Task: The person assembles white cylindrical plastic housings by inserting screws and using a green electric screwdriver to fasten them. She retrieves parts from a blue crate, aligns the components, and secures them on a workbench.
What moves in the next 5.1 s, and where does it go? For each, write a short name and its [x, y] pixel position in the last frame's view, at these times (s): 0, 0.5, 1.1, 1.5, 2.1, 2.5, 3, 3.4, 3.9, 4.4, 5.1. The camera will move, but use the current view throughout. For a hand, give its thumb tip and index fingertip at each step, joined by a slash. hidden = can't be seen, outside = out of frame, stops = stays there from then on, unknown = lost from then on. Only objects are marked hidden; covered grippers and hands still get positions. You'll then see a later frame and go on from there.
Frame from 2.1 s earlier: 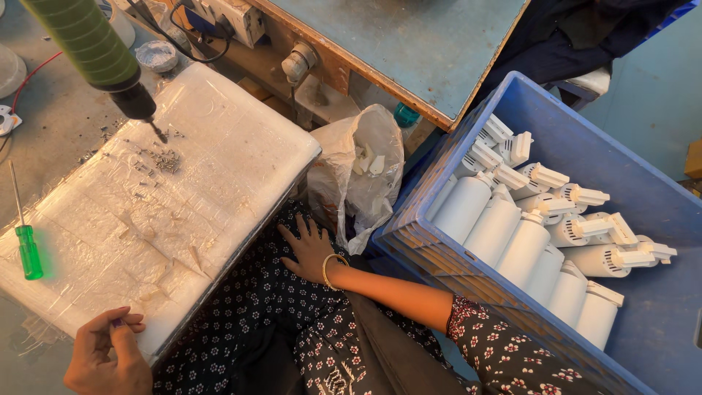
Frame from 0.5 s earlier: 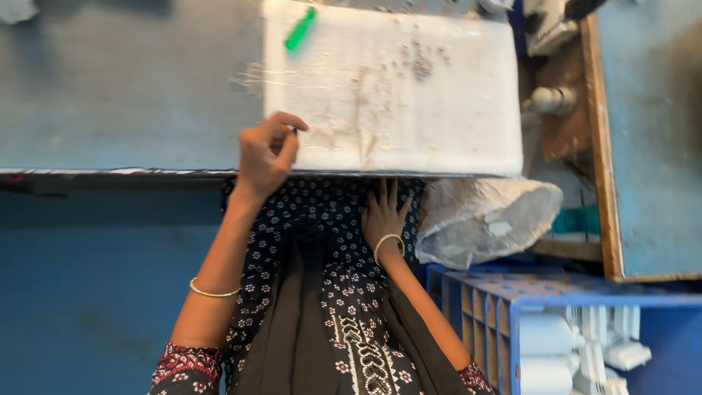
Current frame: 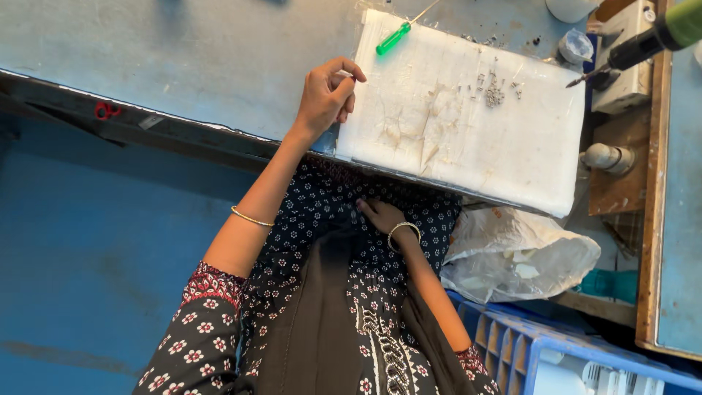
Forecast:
small yellow object: hidden hidden hidden hidden [361, 182] [436, 336] hidden hidden hidden hidden hidden
left hand: [359, 75]/[371, 76] [359, 72]/[370, 76] [348, 74]/[358, 76] [350, 77]/[362, 80] [352, 79]/[363, 81] [337, 82]/[346, 82] [327, 84]/[335, 84] [319, 82]/[324, 83] [338, 74]/[329, 86] [335, 70]/[328, 79] [329, 80]/[331, 84]
right hand: [348, 194]/[357, 200] [333, 140]/[337, 128] [345, 112]/[349, 101] [351, 120]/[355, 109] [368, 183]/[368, 176] [461, 327]/[463, 329] outside outside outside outside outside

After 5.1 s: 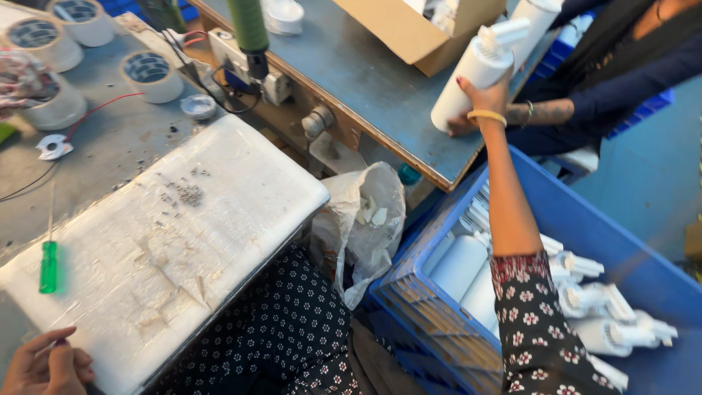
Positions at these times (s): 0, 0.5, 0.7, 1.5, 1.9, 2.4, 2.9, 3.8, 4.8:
white cylindrical housing with vented cap: [472, 81] [303, 185] [189, 271] [204, 326] [202, 340] [153, 331] [138, 306] outside outside
left hand: [63, 338]/[71, 336] [148, 310]/[132, 286] [199, 338]/[100, 277] [280, 340]/[170, 312] [270, 349]/[194, 315] [43, 335]/[74, 289] [44, 304]/[92, 249] outside outside
right hand: [451, 72]/[508, 34] [320, 227]/[315, 157] [233, 306]/[198, 219] [270, 321]/[233, 231] [262, 345]/[222, 248] [298, 283]/[302, 252] [296, 293]/[311, 259] [282, 303]/[303, 249] [325, 274]/[317, 264]

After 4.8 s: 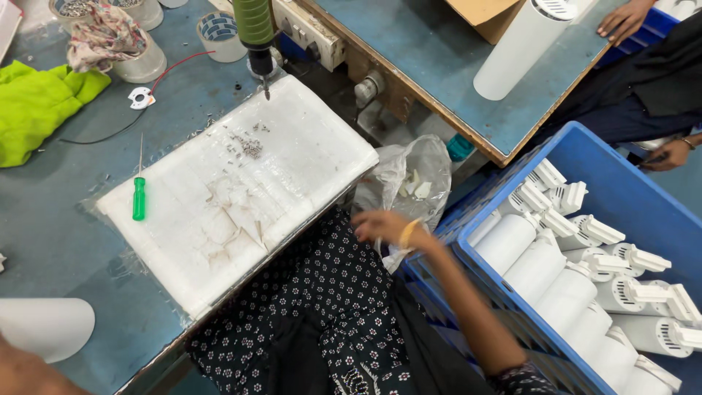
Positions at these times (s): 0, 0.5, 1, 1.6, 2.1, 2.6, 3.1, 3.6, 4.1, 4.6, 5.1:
white cylindrical housing with vented cap: [42, 329] [12, 326] outside stops
white cylindrical housing with vented cap: [522, 46] [523, 44] [478, 93] [317, 201] [227, 222] [185, 231] [174, 236] [167, 253] [169, 252] [157, 246] [175, 225]
right hand: [368, 232]/[360, 223] [504, 22]/outside [503, 67]/[521, 50] [360, 111]/[332, 117] [260, 238]/[254, 172] [242, 232]/[227, 165] [184, 148]/[186, 95] [142, 150]/[120, 108] [155, 188]/[159, 158] [189, 193]/[177, 139] [225, 167]/[191, 161]

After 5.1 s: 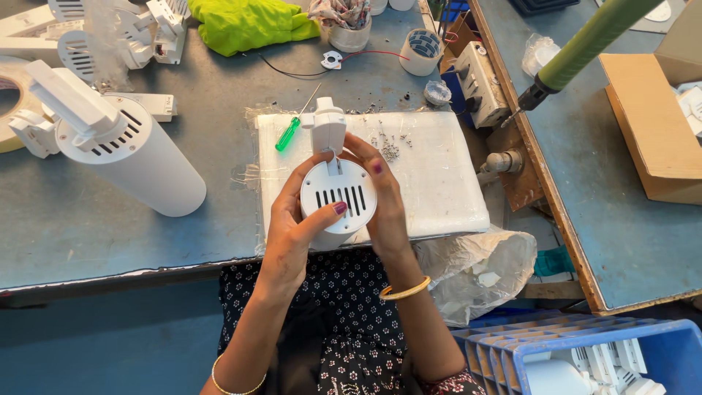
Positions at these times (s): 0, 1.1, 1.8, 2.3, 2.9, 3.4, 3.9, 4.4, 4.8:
left hand: [340, 211]/[329, 155] [338, 194]/[328, 145] [346, 191]/[334, 142] [345, 193]/[335, 142] stops
right hand: [377, 169]/[348, 144] [369, 153]/[368, 151] [370, 202]/[367, 189] [356, 212]/[350, 198] [360, 217]/[350, 205] [361, 210]/[353, 195] [348, 217]/[344, 203] [347, 220]/[338, 201] [376, 170]/[362, 146]

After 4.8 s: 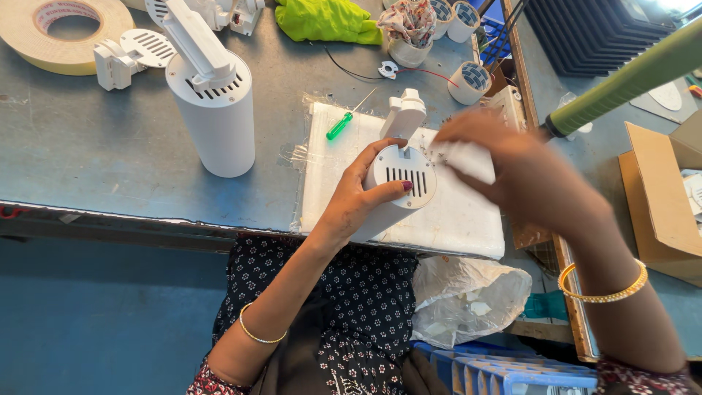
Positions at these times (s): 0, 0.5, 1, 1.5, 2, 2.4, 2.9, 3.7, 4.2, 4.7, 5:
green electric screwdriver: [625, 81] [645, 72] [668, 106] [638, 98] [628, 102] [646, 115] outside [675, 170] [623, 104] outside outside
left hand: [407, 190]/[404, 144] [408, 189]/[406, 144] [408, 189]/[406, 143] [407, 187]/[404, 143] [409, 185]/[404, 143] [404, 172]/[385, 137] [434, 108]/[428, 110] [433, 106]/[426, 114] [426, 99]/[420, 106] stops
right hand: [456, 176]/[452, 151] [690, 90]/[625, 60] outside/[659, 46] outside/[572, 94] outside/[557, 91] outside/[554, 98] outside/[546, 101] outside/[539, 89] outside/[581, 72] outside/[622, 38] [449, 199]/[484, 161]

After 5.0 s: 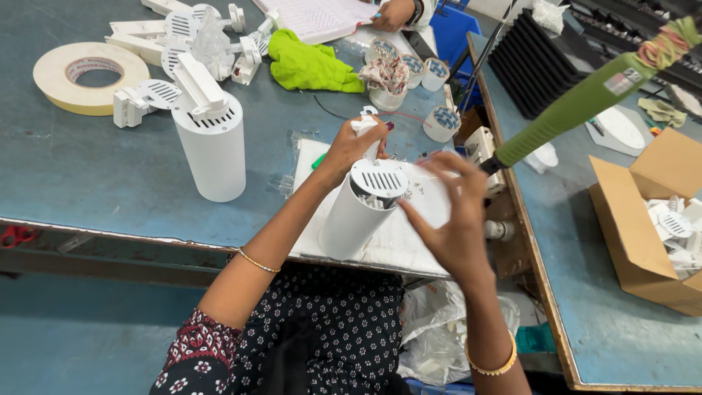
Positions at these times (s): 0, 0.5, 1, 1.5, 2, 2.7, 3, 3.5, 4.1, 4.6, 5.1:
white cylindrical housing with vented cap: [364, 206] [360, 210] [362, 207] [364, 207] [362, 202] [365, 225] [365, 218] [363, 208] stops
small metal screw: hidden [387, 198] [413, 177] hidden hidden hidden hidden hidden hidden hidden hidden
left hand: [385, 127]/[383, 135] [386, 130]/[381, 140] [390, 134]/[387, 137] [391, 136]/[385, 135] [371, 143]/[353, 128] [363, 217]/[372, 197] [364, 213]/[374, 193] [361, 204]/[371, 189] [360, 200]/[367, 186] stops
right hand: [406, 207]/[429, 170] [390, 206]/[394, 193] [419, 182]/[419, 175] [414, 196]/[410, 187] [371, 207]/[370, 191] [393, 245]/[380, 241] [415, 153]/[406, 152] [386, 150]/[389, 151] [380, 154]/[388, 155] [409, 153]/[410, 153] [400, 158]/[394, 156]

